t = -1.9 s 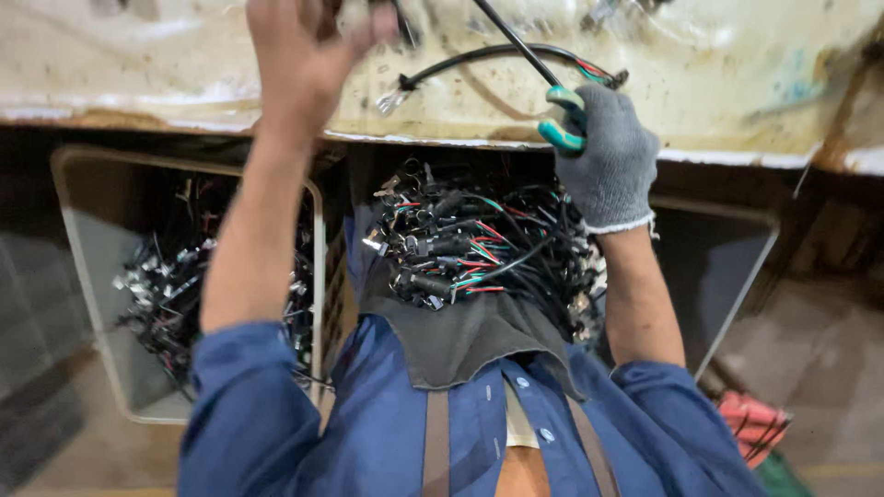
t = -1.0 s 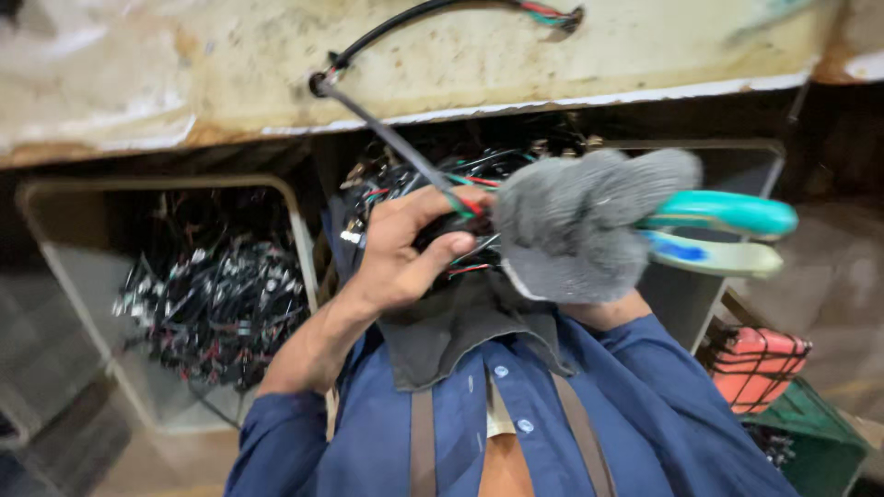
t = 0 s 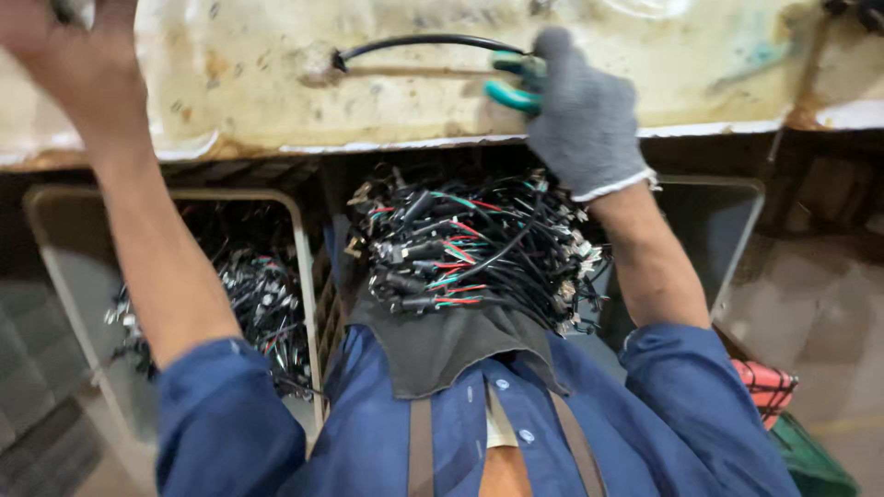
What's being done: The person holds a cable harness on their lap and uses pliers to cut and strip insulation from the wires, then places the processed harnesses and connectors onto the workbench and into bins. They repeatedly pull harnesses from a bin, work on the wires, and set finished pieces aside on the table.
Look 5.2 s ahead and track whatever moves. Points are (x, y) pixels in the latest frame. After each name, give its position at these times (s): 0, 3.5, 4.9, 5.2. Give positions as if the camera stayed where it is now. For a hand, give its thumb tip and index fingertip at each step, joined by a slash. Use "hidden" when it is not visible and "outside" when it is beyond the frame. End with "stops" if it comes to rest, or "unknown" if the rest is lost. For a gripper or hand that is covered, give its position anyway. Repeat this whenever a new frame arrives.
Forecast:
teal-handled pliers: (522, 83) (592, 87) hidden hidden
curved black cable with colored wires: (435, 40) (476, 9) hidden hidden
right hand: (528, 95)/(543, 69) (538, 107)/(545, 96) (614, 128)/(632, 97) (549, 186)/(571, 168)

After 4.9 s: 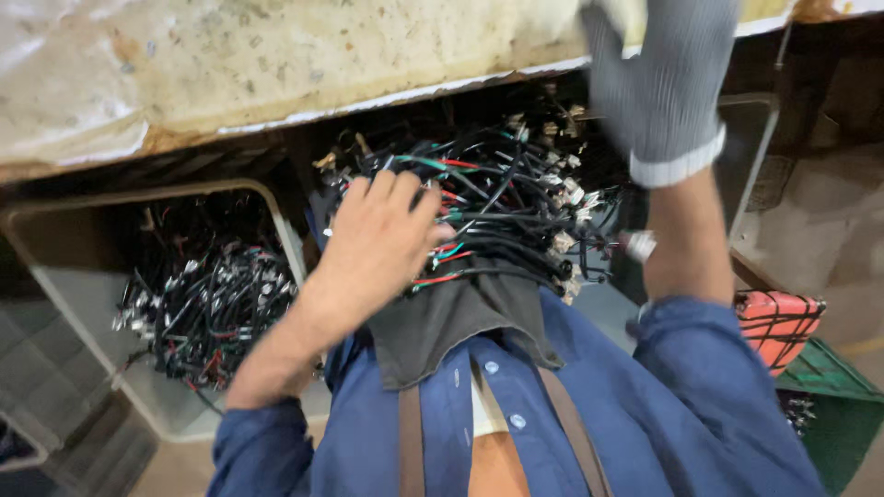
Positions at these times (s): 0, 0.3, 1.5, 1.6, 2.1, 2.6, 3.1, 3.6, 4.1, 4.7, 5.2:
bundle of assembled switch harnesses: (470, 214) (456, 217) (453, 227) (446, 222) (435, 219) (483, 186) (491, 192) (536, 108) (243, 4) (220, 313) (214, 276)
left hand: (453, 238)/(432, 201) (499, 284)/(488, 211) (490, 305)/(519, 221) (490, 283)/(523, 213) (474, 268)/(528, 160) (526, 207)/(554, 143) (500, 195)/(542, 110) (497, 157)/(520, 19) (247, 237)/(104, 262) (215, 292)/(218, 278) (140, 324)/(119, 324)
right hand: (589, 51)/(607, 9) (530, 132)/(552, 108) (514, 139)/(522, 134) (499, 112)/(515, 103) (521, 219)/(530, 176) (523, 185)/(562, 119) (487, 237)/(504, 213) (451, 207)/(475, 169) (322, 122)/(343, 56) (164, 387)/(132, 368) (169, 366)/(160, 351)

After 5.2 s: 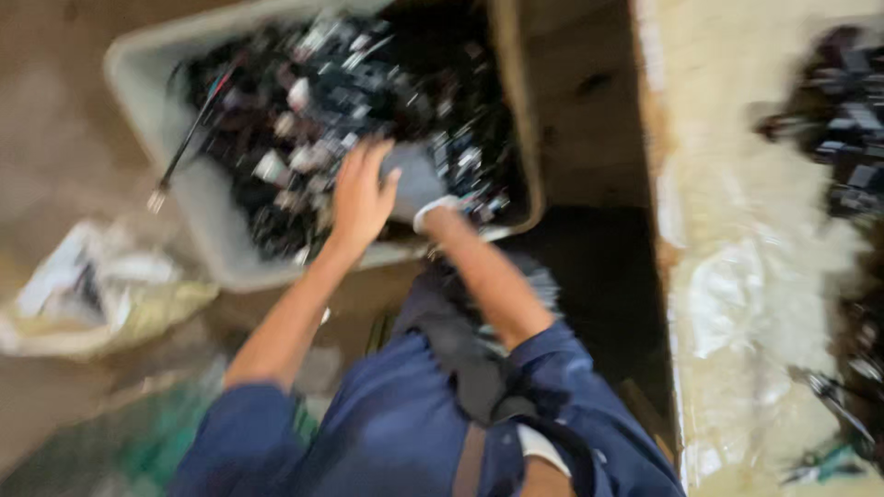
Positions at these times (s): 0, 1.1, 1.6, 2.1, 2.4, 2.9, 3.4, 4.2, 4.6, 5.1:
teal-handled pliers: (826, 463) (826, 463) (826, 463) (826, 463) (826, 463) (775, 455) (704, 403) (749, 389) (753, 371) (800, 428)
black switch harness: hidden (333, 172) (414, 181) hidden hidden hidden hidden hidden hidden hidden
bunch of black cables with white connectors: hidden hidden outside outside outside outside (837, 408) (862, 431) stops
handful of black switch barrels: hidden hidden hidden (833, 105) (833, 105) (833, 105) (833, 105) (803, 163) (790, 189) (803, 195)
left hand: (409, 155)/(401, 125) (341, 236)/(354, 225) (419, 221)/(419, 213) outside (724, 35)/outside outside (799, 436)/(873, 455) unknown
right hand: (341, 173)/(354, 155) (523, 241)/(541, 210) (573, 323)/(591, 305) (631, 408)/(652, 404) (729, 475)/(773, 494) (773, 480)/(800, 488) (718, 421)/(753, 431) (750, 394)/(779, 398) (766, 366)/(797, 383) (818, 456)/(839, 460)

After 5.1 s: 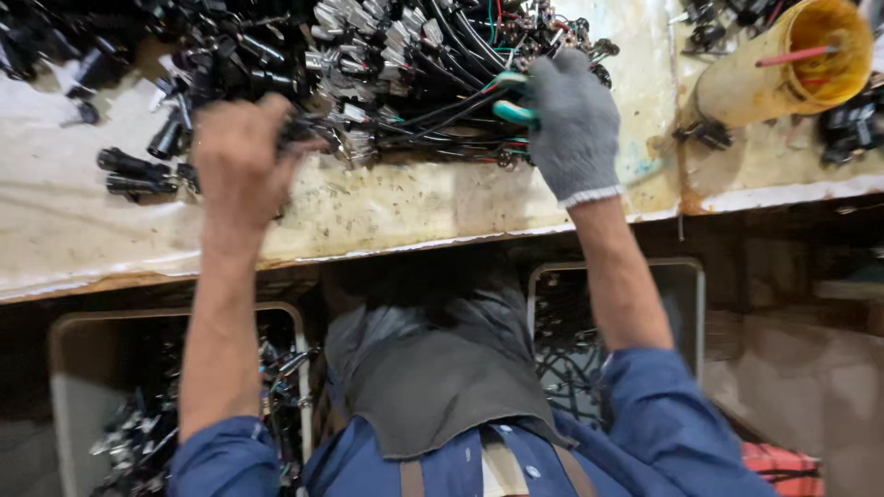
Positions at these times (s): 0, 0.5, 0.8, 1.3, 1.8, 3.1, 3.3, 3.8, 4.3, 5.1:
teal-handled pliers: (519, 99) (460, 197) (486, 260) (492, 222) (498, 233) (462, 161) (507, 188) (514, 210) (506, 220) (487, 358)
black ignition switch barrel: (293, 133) (356, 279) (368, 263) (426, 279) (439, 289) (480, 382) (447, 364) (382, 327) (382, 327) hidden
black cable with colored wires: hidden hidden hidden hidden (446, 173) (502, 310) (512, 363) (464, 320) (464, 320) hidden
black cable with white connector: (449, 113) (481, 180) (480, 210) stops
black cable with colored wires: hidden hidden hidden hidden hidden hidden hidden (522, 125) (513, 137) (440, 207)
left hand: (325, 133)/(288, 109) (393, 267)/(354, 276) (395, 278)/(379, 257) (457, 285)/(462, 285) (446, 296)/(454, 277) (484, 365)/(497, 309) (437, 334)/(445, 303) (278, 145)/(285, 111) (267, 147)/(282, 113) (459, 322)/(462, 273)
right hand: (540, 94)/(538, 79) (478, 203)/(479, 192) (518, 243)/(519, 225) (505, 213)/(511, 196) (506, 234)/(509, 188) (444, 180)/(450, 168) (488, 168)/(483, 128) (512, 209)/(523, 190) (523, 234)/(513, 197) (472, 320)/(468, 306)

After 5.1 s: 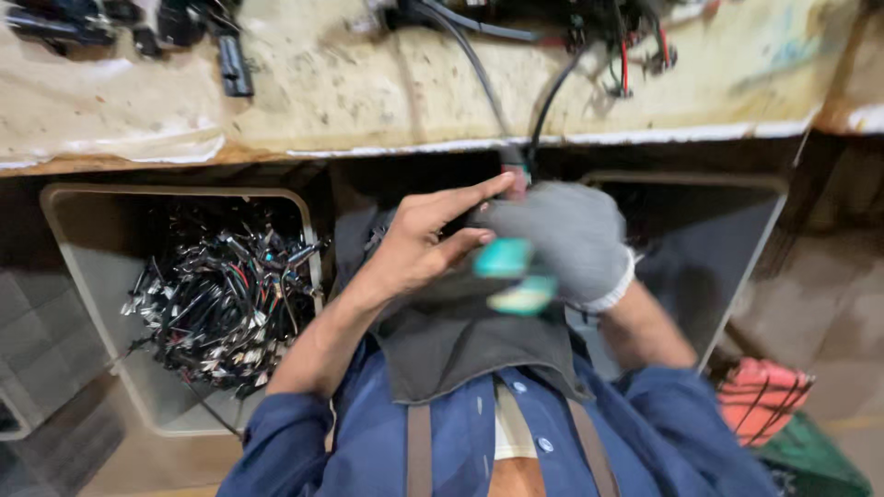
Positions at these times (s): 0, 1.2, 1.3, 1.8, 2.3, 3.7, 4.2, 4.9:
teal-handled pliers: (511, 273) (601, 100) (614, 144) (597, 104) (549, 233) (594, 116) (672, 110) (666, 240)
black ignition switch barrel: (463, 228) (408, 246) stops
black cable with colored wires: (477, 76) (485, 223) (493, 230) stops
black ignition switch barrel: (233, 66) (233, 66) (233, 66) (404, 181) (460, 217) (393, 228) hidden hidden
black cable with colored wires: hidden (636, 21) (634, 19) (643, 26) (507, 106) (476, 218) hidden hidden
black ignition switch barrel: hidden hidden hidden hidden hidden hidden (474, 210) (468, 237)
black cable with colored wires: hidden hidden hidden hidden hidden (598, 42) (645, 57) (479, 119)
left hand: (484, 234)/(496, 174) (406, 186)/(392, 150) (334, 120)/(278, 79) (431, 191)/(395, 156) (482, 227)/(483, 190) (238, 14)/(212, 5) (476, 216)/(499, 192) (479, 250)/(485, 220)
right hand: (500, 232)/(498, 216) (598, 110)/(619, 90) (582, 126)/(606, 107) (591, 108)/(608, 94) (510, 203)/(513, 196) (615, 120)/(645, 60) (641, 115)/(671, 57) (510, 213)/(513, 210)

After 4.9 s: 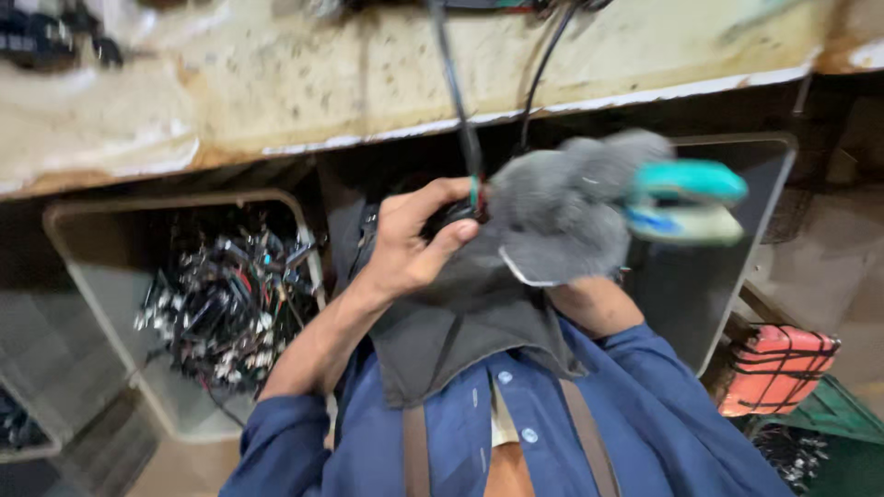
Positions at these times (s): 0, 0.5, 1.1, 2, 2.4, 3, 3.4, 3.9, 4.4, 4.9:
teal-handled pliers: (666, 202) (546, 55) (602, 76) (581, 25) (548, 103) (518, 201) (672, 129) (473, 161) (528, 127) (509, 241)
black cable with white connector: (541, 66) (541, 66) (584, 86) hidden hidden hidden hidden hidden hidden hidden
black ignition switch barrel: (456, 215) (388, 216) (411, 205) hidden hidden hidden hidden hidden hidden hidden
black cable with colored wires: (454, 90) (493, 202) (494, 197) hidden hidden hidden hidden hidden hidden hidden
black ignition switch barrel: hidden hidden outside (412, 195) (431, 180) (456, 189) (451, 215) (421, 219) (394, 222) hidden
black cable with colored wires: hidden hidden hidden hidden (512, 6) (381, 85) (391, 128) (500, 266) (496, 215) hidden
black cable with colored wires: hidden hidden hidden (363, 75) (363, 75) (363, 75) (363, 75) (360, 72) (458, 3) (471, 137)
left hand: (470, 229)/(474, 197) (446, 225)/(453, 187) (189, 27)/outside (429, 193)/(426, 176) (445, 187)/(447, 151) (473, 195)/(471, 171) (473, 233)/(472, 172) (426, 223)/(427, 197) unknown
right hand: (500, 188)/(504, 185) (543, 31)/(539, 1) (620, 34)/(614, 8) (595, 16)/outside (537, 107)/(566, 88) (492, 187)/(497, 176) (503, 167)/(509, 153) (496, 143)/(480, 111) (545, 115)/(551, 89) (495, 200)/(500, 174)

